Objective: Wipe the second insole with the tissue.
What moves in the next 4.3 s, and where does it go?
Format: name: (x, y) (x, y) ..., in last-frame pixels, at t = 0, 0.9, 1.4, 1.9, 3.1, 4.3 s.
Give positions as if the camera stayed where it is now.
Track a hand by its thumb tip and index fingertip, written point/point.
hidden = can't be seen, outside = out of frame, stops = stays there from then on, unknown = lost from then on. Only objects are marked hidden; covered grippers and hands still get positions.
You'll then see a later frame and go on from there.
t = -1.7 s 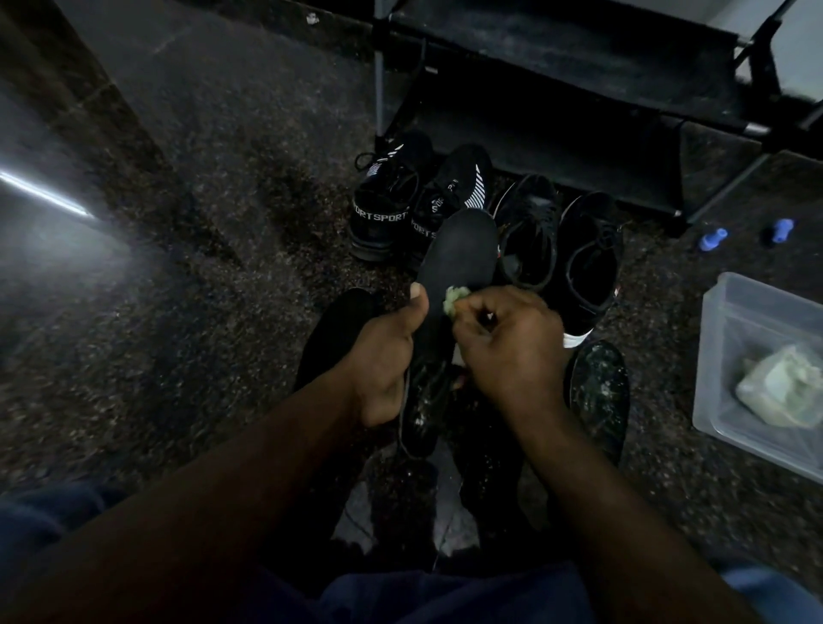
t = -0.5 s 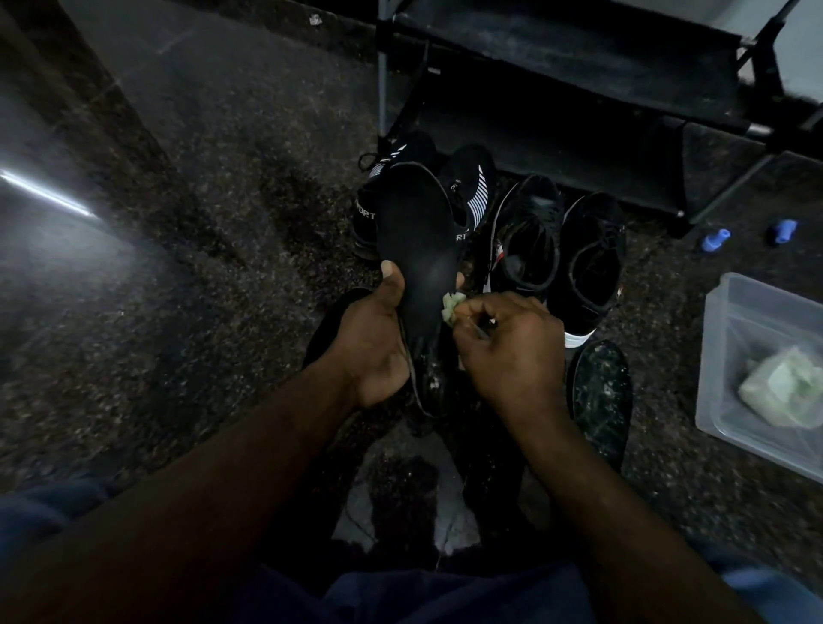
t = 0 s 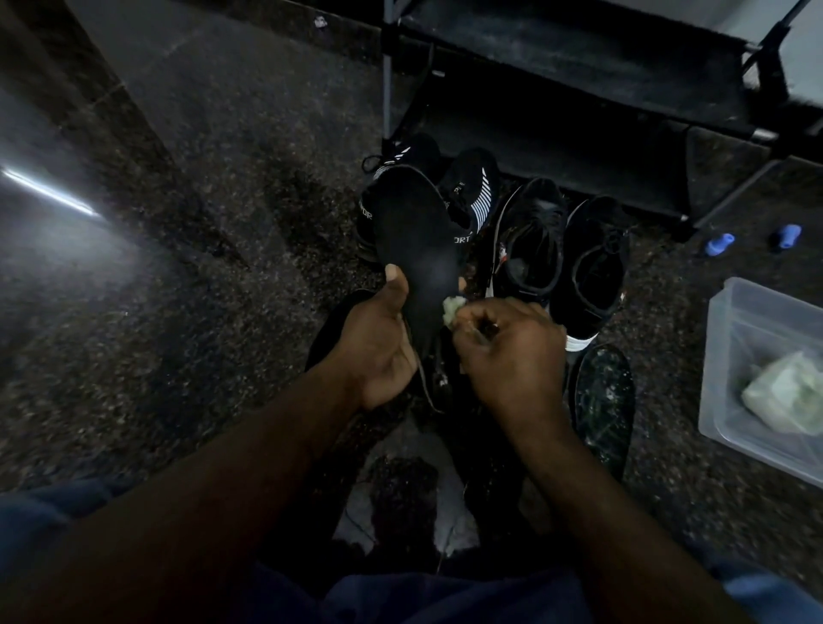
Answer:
black insole: (424, 280) (426, 278) (429, 276) (426, 272) (444, 283) (449, 286)
pale green tissue: (453, 310) (465, 341) (461, 344) (475, 332) (455, 304) (441, 316)
left hand: (393, 268)/(446, 289) (393, 256)/(441, 277) (404, 255)/(461, 288) (403, 255)/(463, 287) (421, 283)/(463, 304) (423, 288)/(455, 310)
right hand: (463, 323)/(460, 324) (460, 319)/(459, 319) (460, 323)/(458, 322) (475, 305)/(477, 305) (463, 315)/(453, 306) (454, 333)/(453, 331)

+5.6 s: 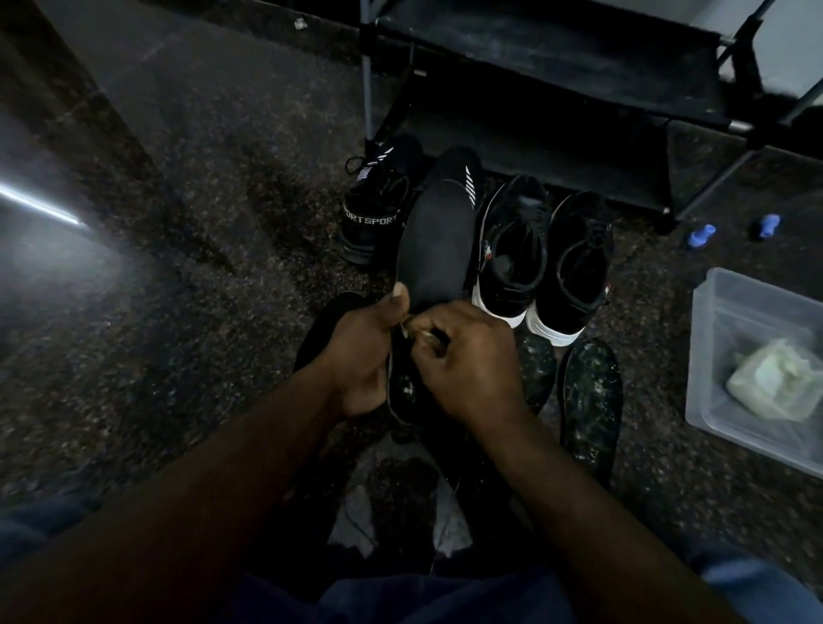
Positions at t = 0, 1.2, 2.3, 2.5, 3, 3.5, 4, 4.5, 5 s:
black insole: (430, 283) (430, 270) (427, 278) (402, 272) (442, 284) (384, 276) (434, 276) (394, 279) (462, 309)
pale green tissue: (409, 329) (454, 353) (403, 319) (379, 343) (418, 348) (372, 365) (408, 331) (391, 359) (494, 276)
left hand: (401, 286)/(434, 309) (401, 268)/(456, 292) (388, 273)/(455, 297) (370, 259)/(434, 306) (413, 286)/(451, 328) (358, 254)/(416, 294) (396, 282)/(452, 304) (367, 265)/(426, 307) (433, 301)/(488, 340)
right hand: (423, 339)/(411, 333) (438, 317)/(435, 320) (413, 327)/(402, 312) (383, 352)/(373, 342) (427, 310)/(421, 299) (380, 358)/(371, 356) (419, 326)/(407, 314) (389, 356)/(377, 354) (506, 277)/(502, 271)

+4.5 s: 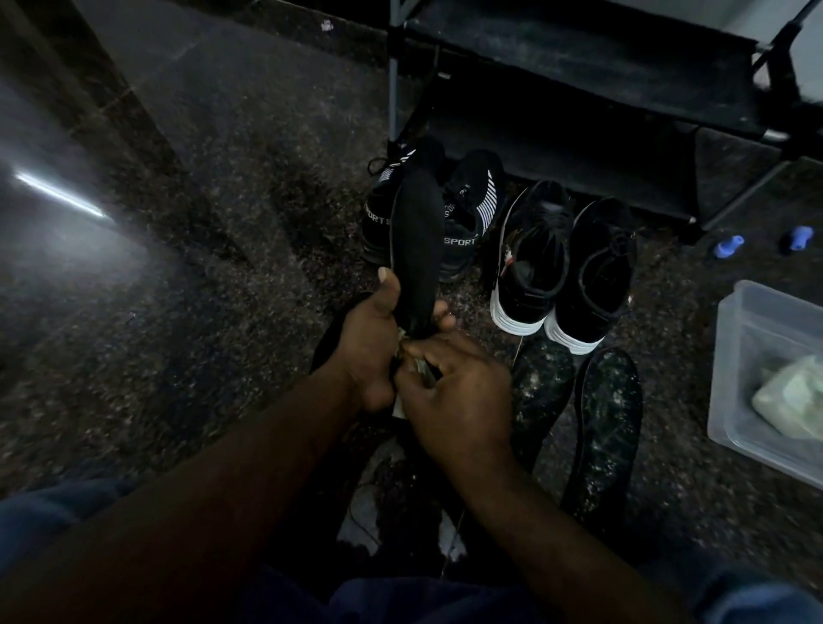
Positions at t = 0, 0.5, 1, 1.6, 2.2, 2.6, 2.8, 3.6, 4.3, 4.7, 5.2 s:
black insole: (415, 280) (484, 314) (484, 309) (418, 264) (411, 252) (427, 251) (436, 245) (466, 265) (465, 265) (465, 269) (442, 267)
pale green tissue: (411, 360) (518, 281) (516, 278) (415, 369) (484, 344) (446, 362) (451, 357) (450, 309) (464, 311) (458, 308) (426, 335)
left hand: (389, 266)/(447, 310) (455, 304)/(508, 345) (455, 296)/(506, 336) (388, 252)/(455, 291) (380, 247)/(440, 266) (398, 248)/(457, 271) (406, 252)/(463, 273) (438, 282)/(474, 294) (432, 286)/(466, 294) (435, 289)/(468, 306) (409, 274)/(452, 289)
right hand: (410, 358)/(397, 355) (530, 283)/(525, 277) (533, 281)/(527, 275) (404, 364)/(398, 364) (479, 322)/(469, 314) (438, 342)/(431, 335) (447, 337)/(437, 329) (465, 321)/(459, 315) (476, 323)/(471, 316) (470, 323)/(468, 318) (439, 350)/(427, 344)

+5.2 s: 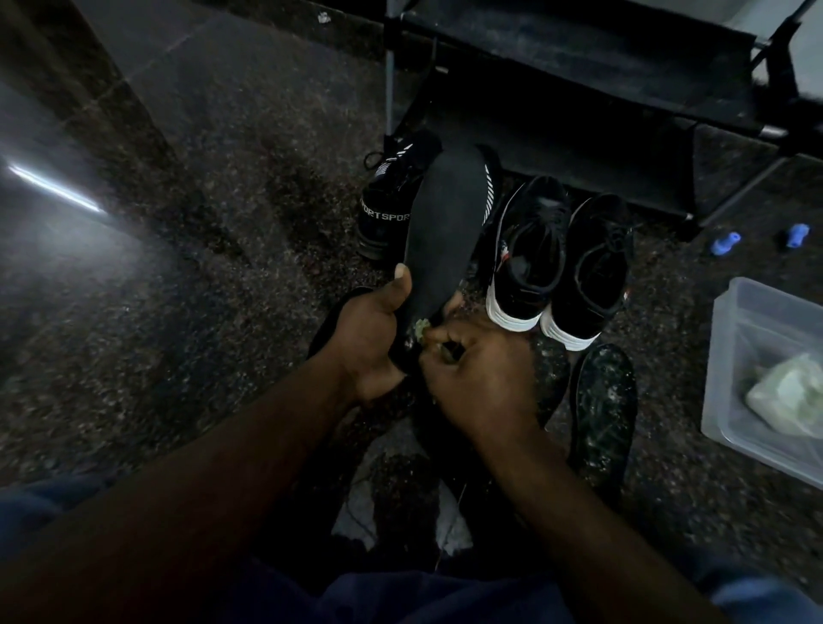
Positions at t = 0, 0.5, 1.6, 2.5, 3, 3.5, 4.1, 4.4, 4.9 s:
pale green tissue: (420, 331) (435, 317) (431, 327) (464, 316) (432, 306) (430, 317) (415, 335) (461, 297) (439, 315)
left hand: (404, 268)/(447, 285) (405, 274)/(449, 293) (401, 268)/(446, 288) (410, 263)/(458, 278) (422, 272)/(471, 293) (408, 266)/(464, 295) (410, 266)/(462, 293) (436, 294)/(463, 301) (411, 272)/(450, 287)
right hand: (433, 345)/(421, 339) (449, 329)/(443, 324) (440, 340)/(439, 337) (470, 297)/(478, 273) (452, 321)/(435, 305) (440, 328)/(438, 333) (425, 342)/(420, 339) (473, 306)/(470, 308) (453, 327)/(450, 329)

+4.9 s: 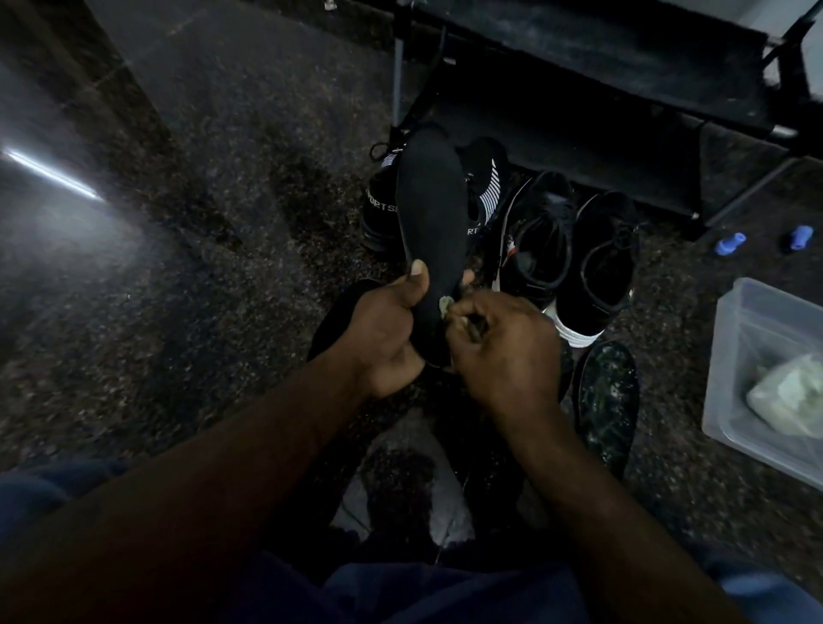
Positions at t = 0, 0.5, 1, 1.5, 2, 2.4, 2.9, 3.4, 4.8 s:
black insole: (437, 250) (434, 255) (438, 261) (455, 252) (461, 264) (458, 264) (438, 242) (452, 251) (460, 286)
pale green tissue: (446, 308) (414, 325) (430, 309) (471, 289) (492, 291) (510, 292) (532, 294) (449, 296) (442, 302)
left hand: (419, 264)/(457, 280) (414, 259)/(452, 276) (420, 266)/(455, 281) (438, 277)/(470, 289) (442, 279)/(465, 294) (441, 281)/(467, 298) (421, 261)/(450, 254) (431, 268)/(464, 273) (446, 332)/(467, 265)
right hand: (461, 320)/(457, 322) (430, 342)/(429, 345) (443, 323)/(443, 327) (482, 302)/(478, 302) (443, 334)/(445, 343) (439, 331)/(442, 339) (542, 265)/(541, 261) (461, 308)/(450, 298) (451, 313)/(437, 304)

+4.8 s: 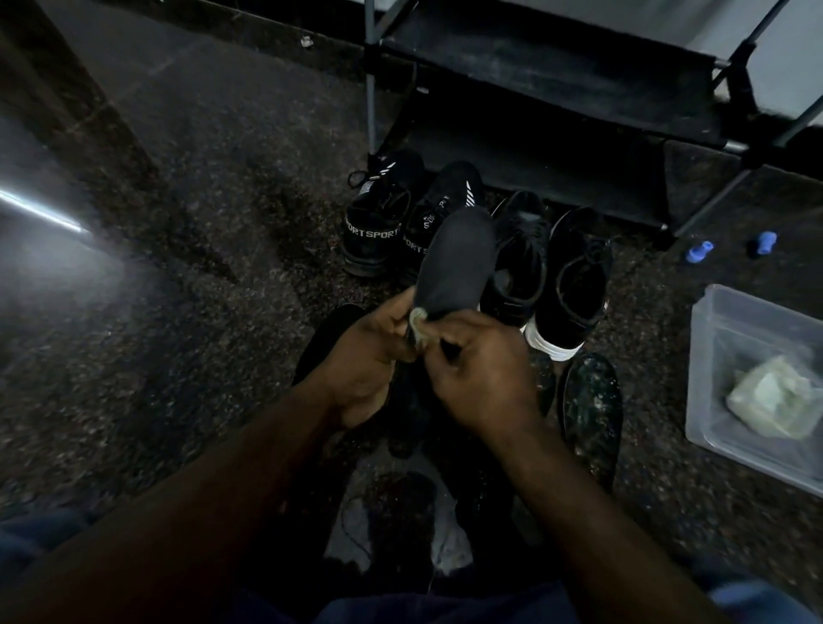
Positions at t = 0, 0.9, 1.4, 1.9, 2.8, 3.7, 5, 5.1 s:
black insole: (437, 309) (439, 334) (456, 349) (449, 343) (436, 359) (444, 379) (400, 362) (393, 373)
pale green tissue: (419, 325) (480, 312) (488, 302) (503, 309) (470, 312) (453, 310) (480, 346) (469, 366)
left hand: (425, 355)/(442, 287) (417, 339)/(437, 296) (439, 358)/(463, 310) (429, 350)/(452, 306) (417, 372)/(450, 321) (431, 382)/(465, 322) (383, 368)/(405, 331) (373, 376)/(389, 343)
right hand: (428, 336)/(414, 327) (489, 300)/(487, 280) (501, 303)/(498, 290) (520, 298)/(520, 289) (477, 314)/(483, 310) (462, 322)/(470, 313) (489, 350)/(494, 326) (479, 369)/(479, 347)

